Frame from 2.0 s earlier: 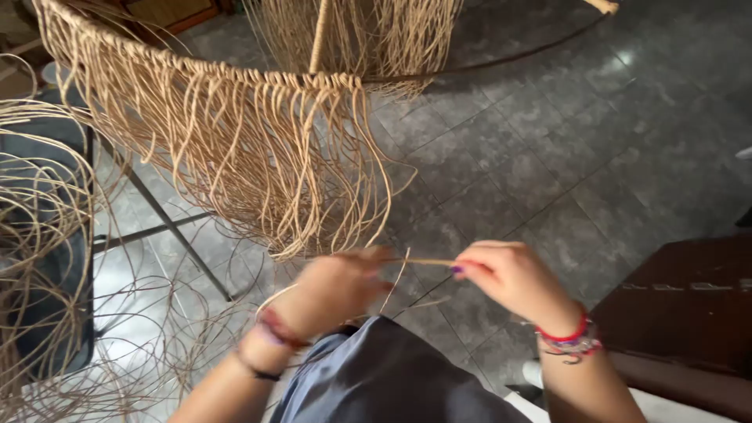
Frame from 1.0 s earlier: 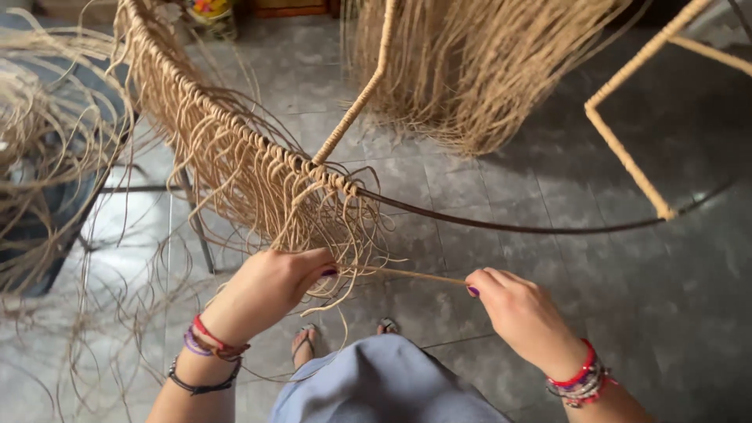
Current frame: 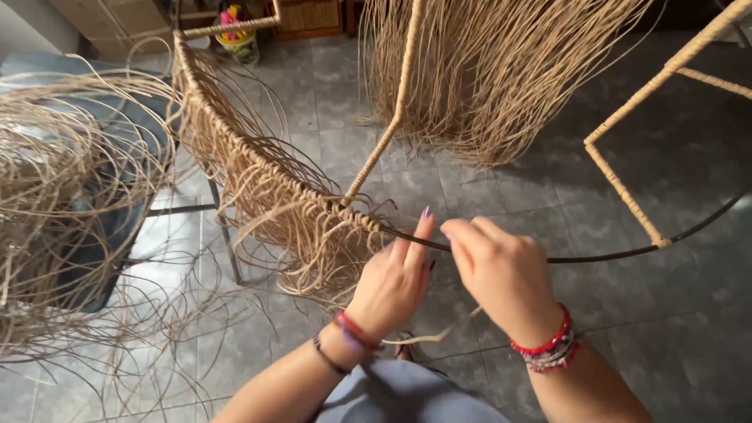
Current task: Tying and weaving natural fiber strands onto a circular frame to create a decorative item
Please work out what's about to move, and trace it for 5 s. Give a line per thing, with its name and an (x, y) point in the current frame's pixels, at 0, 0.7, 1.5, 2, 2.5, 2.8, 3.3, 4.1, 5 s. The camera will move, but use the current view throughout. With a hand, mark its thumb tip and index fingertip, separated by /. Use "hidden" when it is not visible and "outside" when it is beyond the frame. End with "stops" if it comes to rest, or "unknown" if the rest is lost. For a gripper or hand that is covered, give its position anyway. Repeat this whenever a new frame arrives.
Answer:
tan fiber strand: (452, 327) (472, 273) (455, 279) (451, 287) (449, 278) (456, 270) (419, 264) (331, 274) (352, 238)
left hand: (422, 263)/(427, 216) (463, 298)/(464, 287) (439, 315)/(425, 315) (332, 295)/(350, 311) (405, 274)/(395, 231) (261, 241)/(286, 230) (220, 220)/(220, 188) (317, 240)/(350, 262) (286, 114)/(299, 161)
right hand: (453, 236)/(447, 231) (462, 304)/(478, 311) (464, 301)/(457, 304) (453, 297)/(445, 300) (452, 293)/(445, 295) (459, 286)/(454, 291) (426, 280)/(415, 279) (378, 283)/(387, 264) (377, 280)/(386, 274)

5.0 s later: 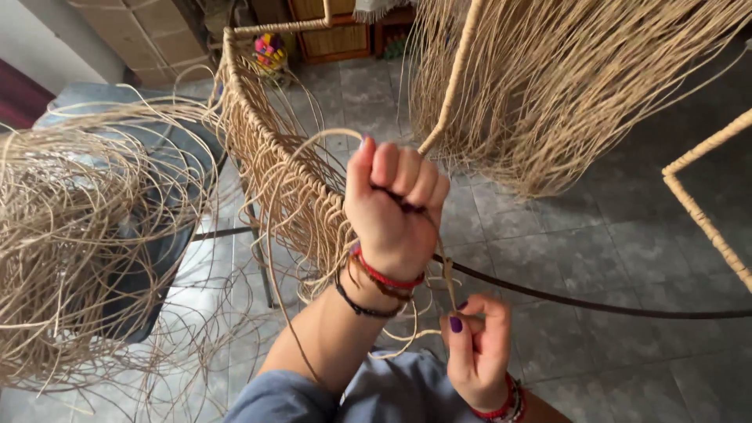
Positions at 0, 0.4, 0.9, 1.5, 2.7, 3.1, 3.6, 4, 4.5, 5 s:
tan fiber strand: (449, 282) (454, 290) (437, 303) (371, 294) (421, 318) hidden hidden hidden hidden hidden
tan fiber strand: hidden hidden hidden hidden hidden hidden hidden (74, 224) (15, 219) (71, 172)
left hand: (370, 140)/(381, 192) (380, 147)/(393, 199) (369, 336)/(376, 371) (317, 322)/(340, 360) (330, 374)/(348, 345) outside/(28, 422) outside outside outside/(19, 174) (74, 180)/(93, 170)
right hand: (454, 322)/(463, 314) (460, 331)/(467, 322) (431, 364)/(438, 352) (460, 280)/(469, 279) (322, 400)/(306, 375) outside outside (84, 220)/(90, 221) (17, 223)/(26, 231) (122, 205)/(117, 199)

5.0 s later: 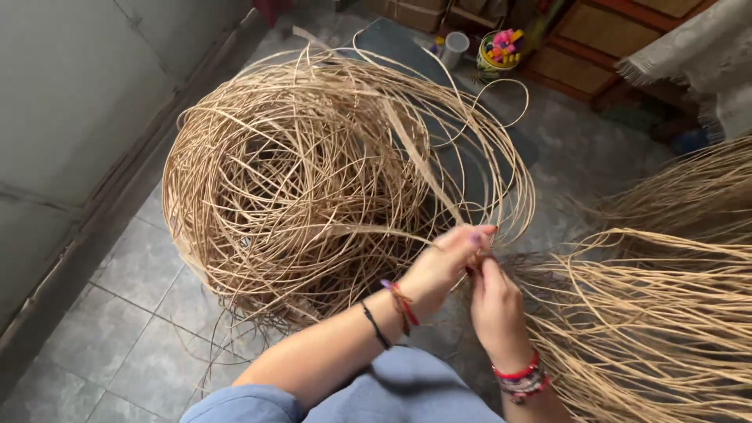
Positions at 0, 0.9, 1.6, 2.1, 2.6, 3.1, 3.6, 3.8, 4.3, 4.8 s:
tan fiber strand: (452, 211) (469, 213) (451, 211) (453, 228) (440, 208) (446, 222) (475, 251) (491, 273) (499, 288) (519, 398)
left hand: (480, 245)/(493, 237) (492, 237)/(508, 247) (490, 269)/(484, 277) (502, 271)/(508, 298) (459, 241)/(468, 243) (419, 190)/(427, 205) (468, 253)/(474, 272) (466, 240)/(478, 246) (445, 207)/(456, 229) (530, 372)/(553, 387)
right hand: (480, 273)/(474, 261) (491, 272)/(483, 256) (515, 316)/(513, 292) (509, 320)/(501, 295) (536, 338)/(523, 313) (543, 338)/(524, 324) (529, 324)/(520, 295) (525, 329)/(507, 314) (526, 363)/(499, 349) outside/(483, 405)

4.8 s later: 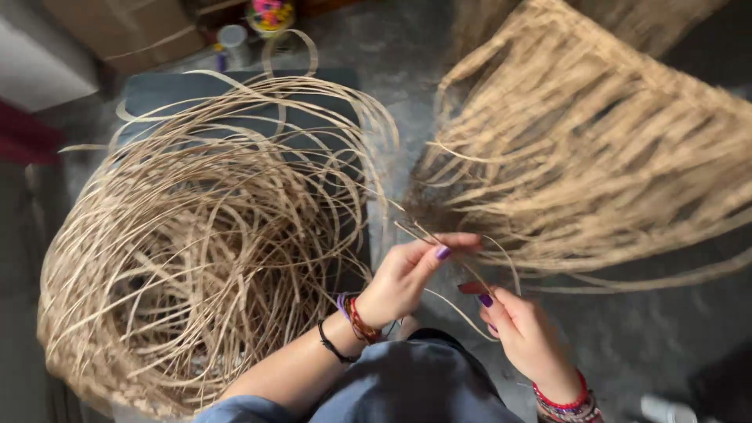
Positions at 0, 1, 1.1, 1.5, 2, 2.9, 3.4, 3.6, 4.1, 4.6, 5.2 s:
tan fiber strand: (468, 268) outside outside outside outside outside outside outside outside outside outside
left hand: (445, 249)/(474, 240) (681, 360)/(706, 351) (685, 327)/(696, 328) outside (750, 330)/(747, 331) outside outside outside outside outside outside
right hand: (488, 298)/(460, 292) outside outside outside outside outside outside outside outside outside outside

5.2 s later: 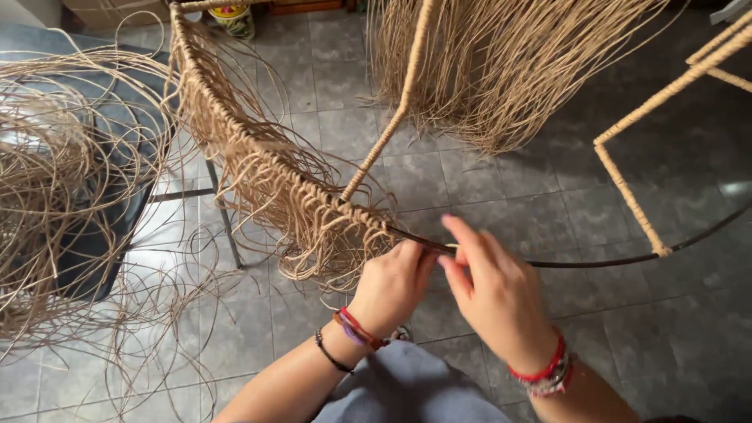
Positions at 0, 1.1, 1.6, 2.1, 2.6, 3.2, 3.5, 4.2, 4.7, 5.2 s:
tan fiber strand: (444, 249) (446, 265) (438, 249) (444, 253) (439, 256) (427, 266) (396, 262) (347, 283) (350, 240) (343, 239)
left hand: (432, 258)/(430, 252) (404, 262)/(412, 260) (331, 235)/(317, 247) (295, 198)/(297, 194) (356, 245)/(377, 217) (336, 245)/(368, 238) (258, 284)/(288, 234) (299, 276)/(344, 285) (293, 141)/(297, 181) (279, 104)/(284, 142)
right hand: (447, 257)/(446, 220) (458, 291)/(449, 291) (455, 277)/(450, 289) (451, 269)/(447, 282) (451, 274)/(444, 284) (430, 287)/(427, 296) (398, 281)/(394, 286) (377, 266)/(371, 254) (377, 275)/(388, 265) (365, 284)/(370, 282)

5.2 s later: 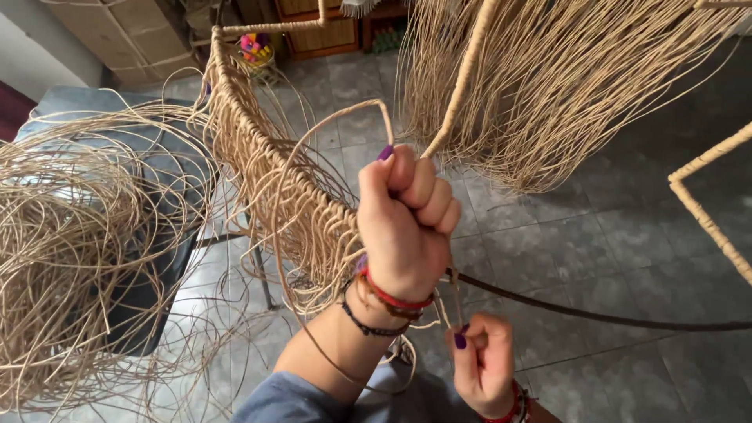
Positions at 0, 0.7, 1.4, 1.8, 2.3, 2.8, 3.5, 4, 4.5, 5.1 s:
tan fiber strand: (449, 294) (435, 301) (435, 344) hidden hidden hidden hidden hidden hidden hidden
tan fiber strand: hidden hidden hidden hidden hidden hidden outside outside (7, 240) outside
left hand: (395, 159)/(396, 196) (387, 329)/(388, 364) (455, 302)/(468, 304) (434, 326)/(451, 285) (119, 368)/(130, 357) outside outside outside/(8, 232) (84, 278)/(87, 269) outside
right hand: (460, 338)/(464, 335) (460, 369)/(459, 359) (481, 265)/(485, 265) (411, 349)/(395, 329) (182, 390)/(163, 374) (53, 322)/(38, 296) (11, 263)/(48, 263) (16, 248)/(16, 218) (30, 249)/(19, 259) (68, 274)/(80, 283)

